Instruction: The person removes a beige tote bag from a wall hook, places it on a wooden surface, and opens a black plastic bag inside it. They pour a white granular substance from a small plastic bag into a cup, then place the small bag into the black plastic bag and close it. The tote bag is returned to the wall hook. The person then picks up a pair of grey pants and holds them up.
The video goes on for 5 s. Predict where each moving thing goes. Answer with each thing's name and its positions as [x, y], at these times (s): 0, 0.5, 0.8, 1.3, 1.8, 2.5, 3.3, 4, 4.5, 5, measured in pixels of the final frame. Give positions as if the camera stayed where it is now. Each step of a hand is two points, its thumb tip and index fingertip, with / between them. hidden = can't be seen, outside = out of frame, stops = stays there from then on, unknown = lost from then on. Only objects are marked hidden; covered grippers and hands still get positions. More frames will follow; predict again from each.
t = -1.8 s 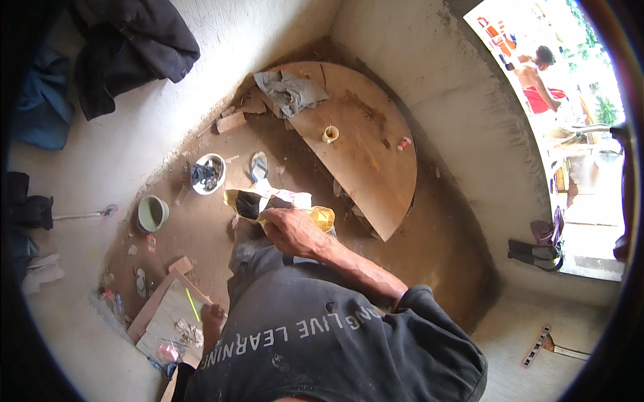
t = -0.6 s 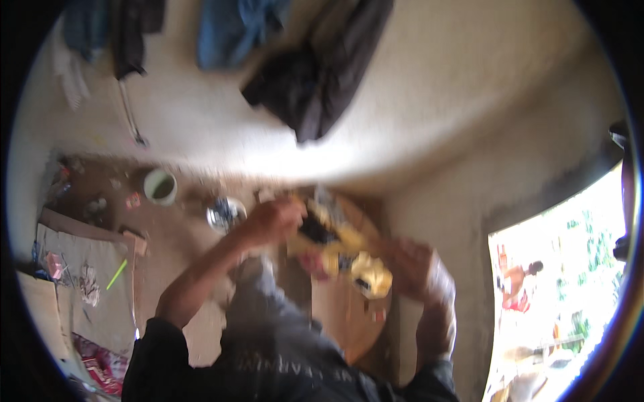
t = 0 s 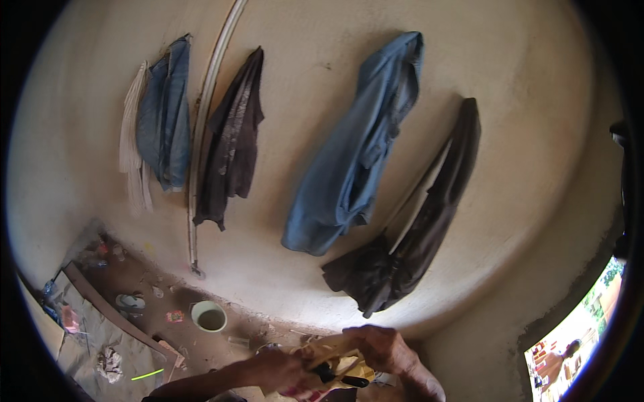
beige tote bag with pink lettering: [340, 370] [283, 236] [281, 178] [290, 172] [291, 168] [267, 161] stops
left hand: [301, 373]/[305, 370] [303, 201]/[290, 163] [291, 138]/[285, 104] [310, 124]/[313, 102] [303, 116]/[304, 97] [212, 298]/[216, 292] [270, 393]/[271, 385] outside [339, 400]/[341, 396] [363, 388]/[360, 388]
right hand: [354, 342]/[345, 330] [336, 125]/[333, 118] [324, 66]/[324, 61] [342, 83]/[345, 77] [343, 65]/[344, 63] [306, 375]/[322, 369] outside outside outside outside

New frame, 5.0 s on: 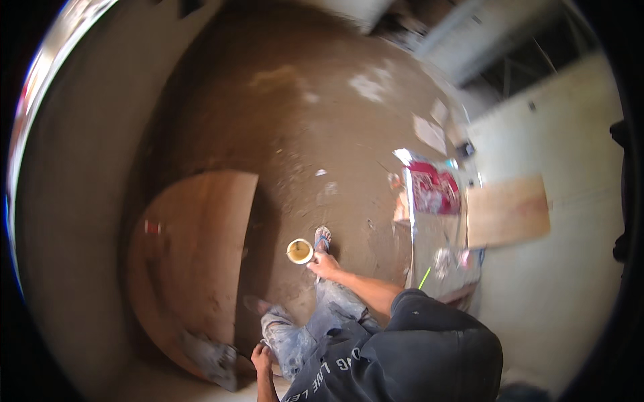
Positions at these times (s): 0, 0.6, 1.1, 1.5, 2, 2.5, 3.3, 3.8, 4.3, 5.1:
cream cup with spoon: [300, 251] [419, 205] [424, 178] [427, 140] [447, 111] [414, 90] [461, 79] [452, 67] [394, 58] [339, 113]
left hand: [267, 348]/[266, 345] [287, 184]/[281, 184] outside [499, 20]/[508, 21] [496, 23]/[504, 24] [510, 40]/[517, 43] [459, 50]/[462, 58] [457, 57]/[459, 66] [437, 86]/[436, 88] [423, 198]/[421, 203]
right hand: [309, 264]/[312, 261] [406, 217]/[407, 220] [411, 185]/[410, 188] [415, 139]/[413, 143] [437, 107]/[435, 112] [408, 86]/[406, 87] [451, 74]/[448, 76] [445, 62]/[440, 63] [391, 54]/[385, 54] [341, 107]/[339, 107]

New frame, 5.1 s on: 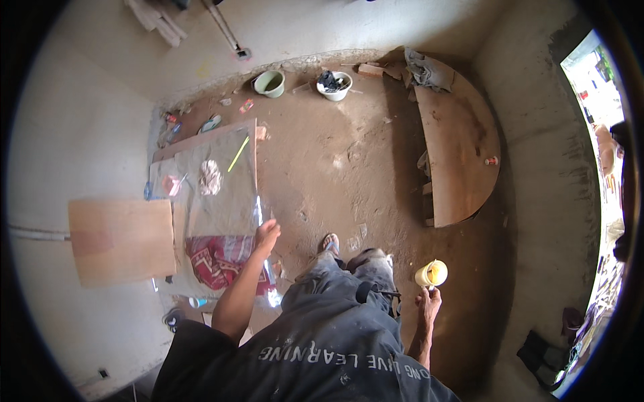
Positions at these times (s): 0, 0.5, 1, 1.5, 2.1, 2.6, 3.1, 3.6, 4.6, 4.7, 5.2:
cream cup with spoon: [432, 274] [453, 200] [470, 112] [452, 113] stops
grey pants: [429, 70] [429, 70] [429, 70] [429, 70] [431, 56] [432, 26] outside outside outside outside outside
left hand: [279, 226]/[277, 222] [328, 159]/[324, 160] [351, 112]/[346, 114] [406, 74]/[398, 76] [425, 54]/[423, 54] [431, 13]/[430, 14] outside outside outside outside outside
right hand: [425, 287]/[425, 288] [445, 209]/[444, 210] [463, 120]/[464, 121] [446, 117]/[446, 120] [431, 106]/[435, 111] [434, 43]/[431, 36] [429, 5]/outside outside outside outside outside

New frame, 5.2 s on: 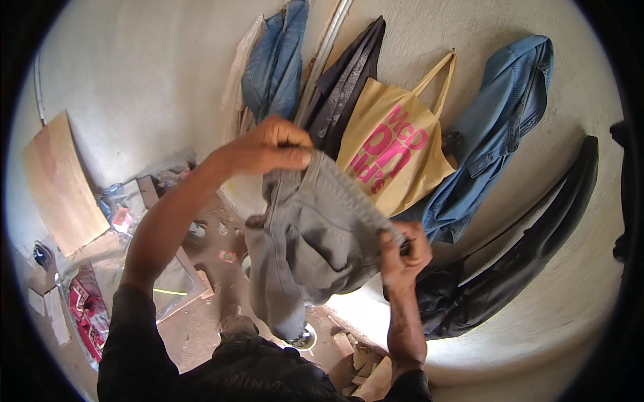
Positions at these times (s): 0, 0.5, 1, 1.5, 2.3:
grey pants: [314, 236] [347, 171] [341, 174] [319, 198] [337, 211]
left hand: [310, 164]/[301, 169] [341, 105]/[349, 104] [290, 134]/[308, 127] [259, 150]/[276, 145] [290, 236]/[301, 233]
right hand: [385, 233]/[391, 230] [428, 134]/[426, 134] [396, 153]/[419, 157] [392, 190]/[385, 165] [360, 155]/[372, 156]

